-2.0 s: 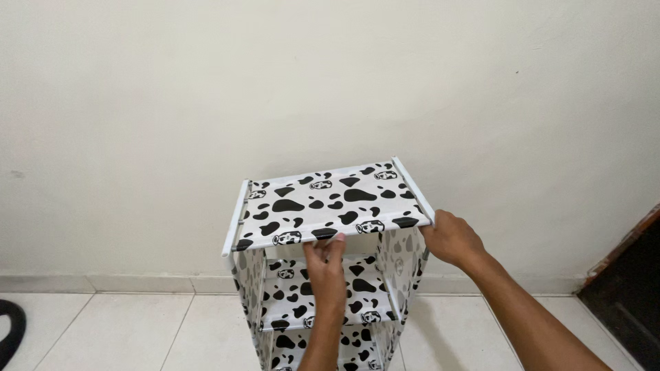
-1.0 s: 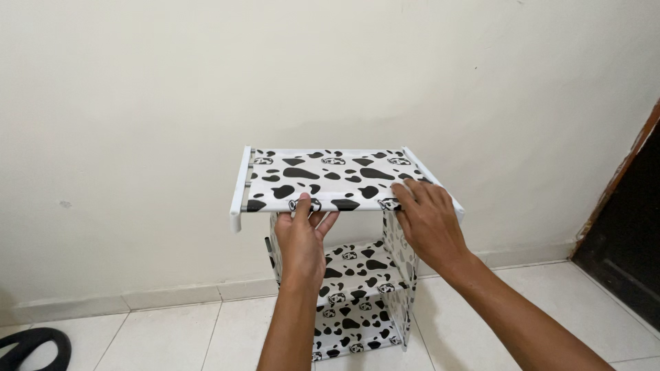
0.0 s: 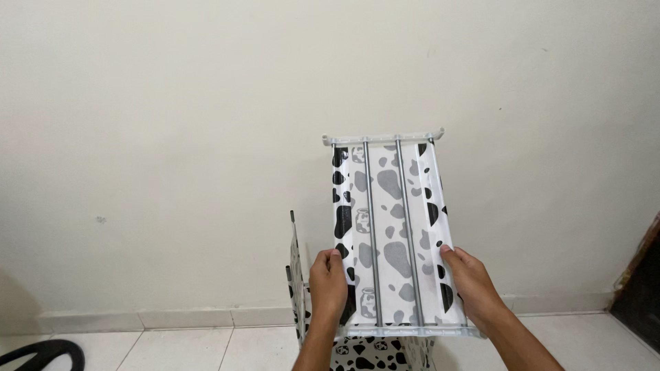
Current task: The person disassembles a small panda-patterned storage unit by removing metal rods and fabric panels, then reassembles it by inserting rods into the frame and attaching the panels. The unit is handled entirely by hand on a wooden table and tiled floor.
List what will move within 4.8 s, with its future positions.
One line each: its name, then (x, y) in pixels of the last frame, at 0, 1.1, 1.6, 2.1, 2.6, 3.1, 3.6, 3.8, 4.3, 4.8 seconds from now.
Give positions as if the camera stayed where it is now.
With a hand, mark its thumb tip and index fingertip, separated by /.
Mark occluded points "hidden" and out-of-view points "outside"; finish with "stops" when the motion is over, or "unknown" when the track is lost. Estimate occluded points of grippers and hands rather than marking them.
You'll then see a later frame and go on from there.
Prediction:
black-and-white patterned fabric shelf panel: (392, 235) (399, 255) (453, 241) (499, 157) (543, 65) outside outside outside hidden hidden
white plastic end bracket: (383, 138) (378, 165) (372, 149) (322, 56) outside (466, 30) (582, 113) outside outside hidden
gray metal rod: (372, 235) (385, 254) (428, 244) (499, 166) (541, 84) outside outside outside hidden hidden
gray metal rod: (408, 233) (423, 250) (494, 235) (516, 110) (570, 25) outside outside outside hidden hidden
left hand: (334, 253)/(342, 259) (358, 287)/(364, 304) (395, 250)/(402, 268) (430, 141)/(459, 175) outside/(526, 63) (350, 5)/(431, 96) (543, 133)/(544, 186) (657, 151)/(655, 200) outside unknown
right hand: (444, 251)/(429, 260) (465, 252)/(458, 268) (575, 212)/(564, 229) outside outside outside unknown

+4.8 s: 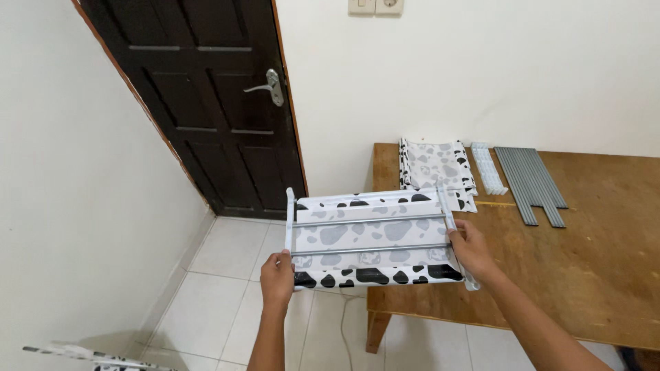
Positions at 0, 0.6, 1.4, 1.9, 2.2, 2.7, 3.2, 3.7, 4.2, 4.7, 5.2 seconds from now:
black-and-white patterned fabric shelf panel: (373, 236) (432, 232) (436, 243) (439, 245) (440, 247) (439, 249) (440, 249) (440, 250) (441, 248) (444, 247) (448, 244)
white plastic end bracket: (290, 237) (360, 227) (374, 235) (379, 237) (380, 240) (379, 241) (380, 241) (380, 244) (381, 243) stops
gray metal rod: (371, 249) (430, 242) (435, 252) (438, 254) (439, 256) (438, 258) (439, 258) (439, 259) (441, 258) (444, 257) (448, 255)
gray metal rod: (370, 221) (429, 218) (434, 230) (437, 233) (438, 235) (437, 237) (438, 237) (437, 238) (439, 237) (442, 234) (445, 233)
left hand: (286, 248)/(293, 262) (364, 233)/(365, 243) (378, 240)/(376, 247) (382, 244)/(380, 246) (385, 247)/(383, 251) (383, 249)/(380, 252) (385, 248)/(382, 249) (383, 252)/(379, 252) (384, 253)/(382, 253) (386, 251)/(385, 249) (388, 251)/(387, 247)
right hand: (450, 230)/(448, 224) (497, 235)/(495, 232) (490, 249)/(489, 247) (495, 255)/(494, 247) (492, 258)/(494, 248) (498, 262)/(495, 248) (498, 263)/(495, 252) (498, 262)/(498, 252) (500, 263)/(501, 252) (495, 238)/(506, 247) (497, 217)/(508, 229)

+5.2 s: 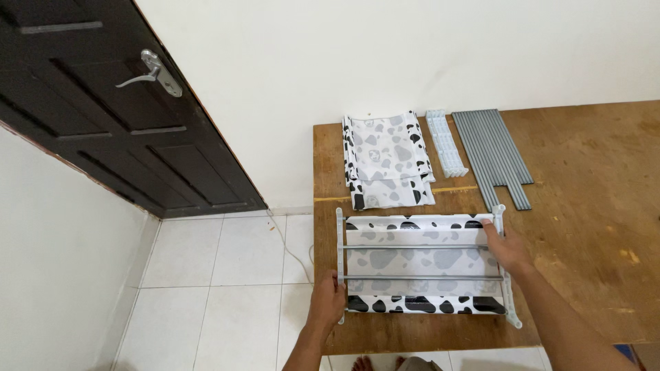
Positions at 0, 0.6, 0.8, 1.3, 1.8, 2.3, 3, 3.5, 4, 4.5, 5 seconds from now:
black-and-white patterned fabric shelf panel: (421, 263) (426, 271) (423, 274) (417, 270) (418, 265) (416, 262) (415, 262) (416, 267) (416, 267) (417, 268) (417, 248)
white plastic end bracket: (340, 263) (343, 264) (340, 272) (334, 271) (332, 267) (330, 267) (329, 268) (330, 271) (329, 270) (329, 272) (329, 258)
gray metal rod: (422, 277) (426, 287) (422, 290) (418, 286) (420, 281) (417, 277) (417, 277) (417, 284) (417, 282) (417, 284) (418, 262)
gray metal rod: (417, 247) (424, 256) (422, 259) (418, 256) (417, 249) (414, 246) (413, 245) (415, 250) (415, 249) (416, 250) (415, 229)
left hand: (342, 284)/(341, 277) (351, 268)/(342, 275) (347, 237)/(341, 244) (337, 220)/(334, 232) (333, 215)/(336, 237) (329, 214)/(335, 236) (328, 213)/(332, 236) (331, 217)/(335, 248) (327, 215)/(333, 246) (327, 216)/(328, 232) (328, 215)/(329, 220)
right hand: (483, 218)/(497, 229) (505, 228)/(499, 240) (501, 228)/(491, 249) (492, 212)/(486, 230) (486, 202)/(483, 221) (486, 198)/(482, 218) (487, 197)/(483, 217) (488, 204)/(483, 220) (487, 202)/(483, 221) (488, 200)/(485, 214) (494, 209)/(482, 227)

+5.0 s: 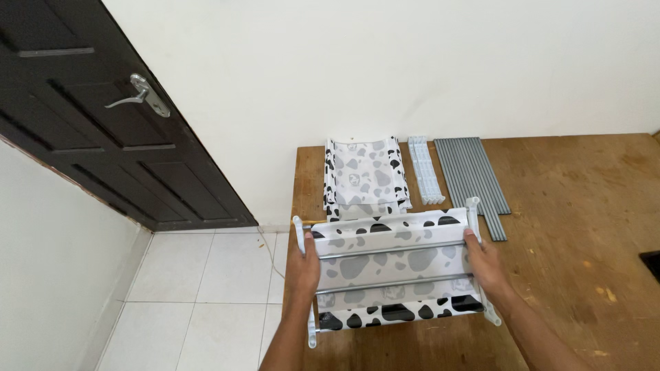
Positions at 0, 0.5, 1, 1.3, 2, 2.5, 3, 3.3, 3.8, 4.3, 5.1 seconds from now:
black-and-white patterned fabric shelf panel: (394, 269) (395, 265) (396, 267) (394, 269) (396, 270) (390, 252) (390, 243) (415, 237) (402, 259) (393, 285) (381, 294)
white plastic end bracket: (306, 276) (307, 262) (308, 265) (306, 274) (307, 269) (301, 252) (301, 241) (284, 253) (298, 252) (307, 252) (317, 251)
gray metal rod: (395, 283) (396, 280) (397, 282) (395, 283) (395, 285) (389, 267) (389, 258) (374, 248) (390, 269) (396, 278) (403, 280)
gray metal rod: (393, 249) (393, 246) (394, 248) (391, 250) (393, 251) (389, 234) (388, 225) (414, 216) (398, 242) (390, 267) (377, 277)
left hand: (308, 232)/(309, 237) (307, 236)/(315, 255) (307, 239)/(318, 261) (303, 241)/(306, 250) (305, 239)/(310, 253) (307, 236)/(311, 257) (302, 247)/(311, 268) (286, 250)/(290, 269) (299, 250)/(302, 271) (307, 252)/(311, 266) (317, 254)/(320, 268)
right hand: (470, 233)/(459, 250) (469, 233)/(463, 254) (470, 234)/(462, 255) (471, 233)/(467, 257) (469, 239)/(461, 252) (467, 249)/(463, 270) (465, 240)/(463, 263) (492, 242)/(486, 259) (473, 260)/(470, 281) (457, 284)/(455, 297) (450, 303)/(453, 297)

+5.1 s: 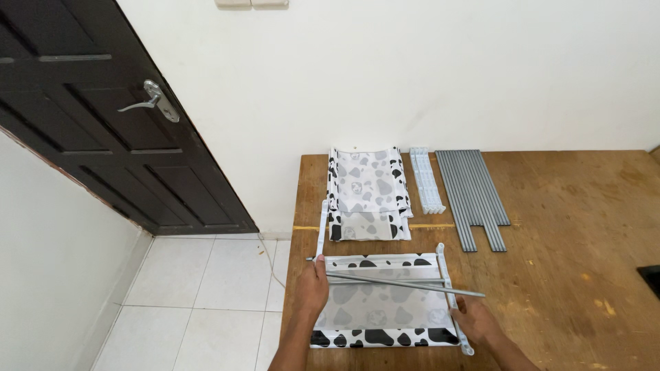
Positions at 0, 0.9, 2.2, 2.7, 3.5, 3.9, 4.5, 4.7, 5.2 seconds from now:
white plastic end bracket: (320, 255) (325, 255) (323, 254) (319, 252) (337, 258) (331, 264) (294, 296) (296, 298) (298, 300)
gray metal rod: (404, 285) (416, 288) (414, 293) (409, 275) (482, 298) (472, 301) (471, 300) (471, 301) (458, 280)
left hand: (320, 257)/(322, 272) (326, 252)/(326, 272) (323, 259)/(324, 276) (330, 248)/(330, 260) (351, 262)/(352, 272) (343, 269)/(342, 278) (298, 303)/(289, 304) (299, 307)/(290, 306) (302, 312)/(291, 300)
right hand: (452, 310)/(456, 304) (400, 285)/(408, 291) (400, 290)/(407, 294) (418, 282)/(413, 289) (475, 294)/(478, 298) (470, 306)/(474, 304) (470, 306)/(475, 302) (469, 308)/(474, 298) (448, 304)/(461, 303)

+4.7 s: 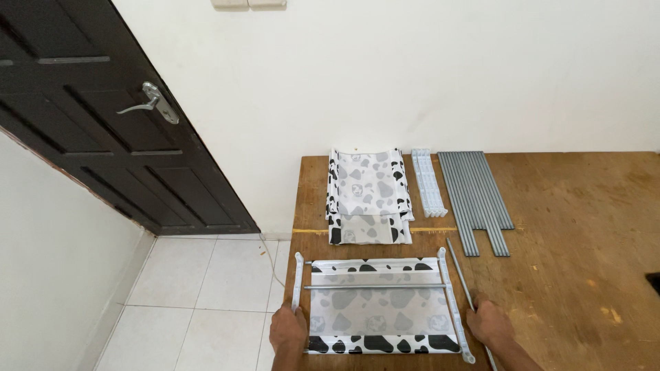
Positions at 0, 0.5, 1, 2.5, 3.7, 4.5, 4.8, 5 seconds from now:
black-and-white patterned fabric shelf panel: (382, 304) (382, 304) (390, 291) (352, 305) (348, 304) (345, 300) (348, 305) (348, 296)
white plastic end bracket: (296, 300) (299, 302) (301, 301) hidden hidden (291, 251) hidden hidden
gray metal rod: (472, 305) (463, 293) stops
gray metal rod: (375, 286) (376, 287) (384, 273) (341, 287) (341, 292) (334, 281) (339, 295) (340, 277)
left hand: (299, 308)/(291, 308) (302, 313)/(291, 301) (305, 311)/(293, 302) (389, 280)/(386, 274) (395, 275)/(381, 278) (393, 273)/(377, 271) (398, 271)/(383, 281) (400, 268)/(384, 268)
right hand: (470, 310)/(476, 301) (450, 307)/(463, 305) (464, 293)/(471, 288) (431, 262)/(427, 270) (434, 257)/(430, 271) (430, 253)/(424, 267) (433, 255)/(428, 266) (437, 249)/(430, 261)

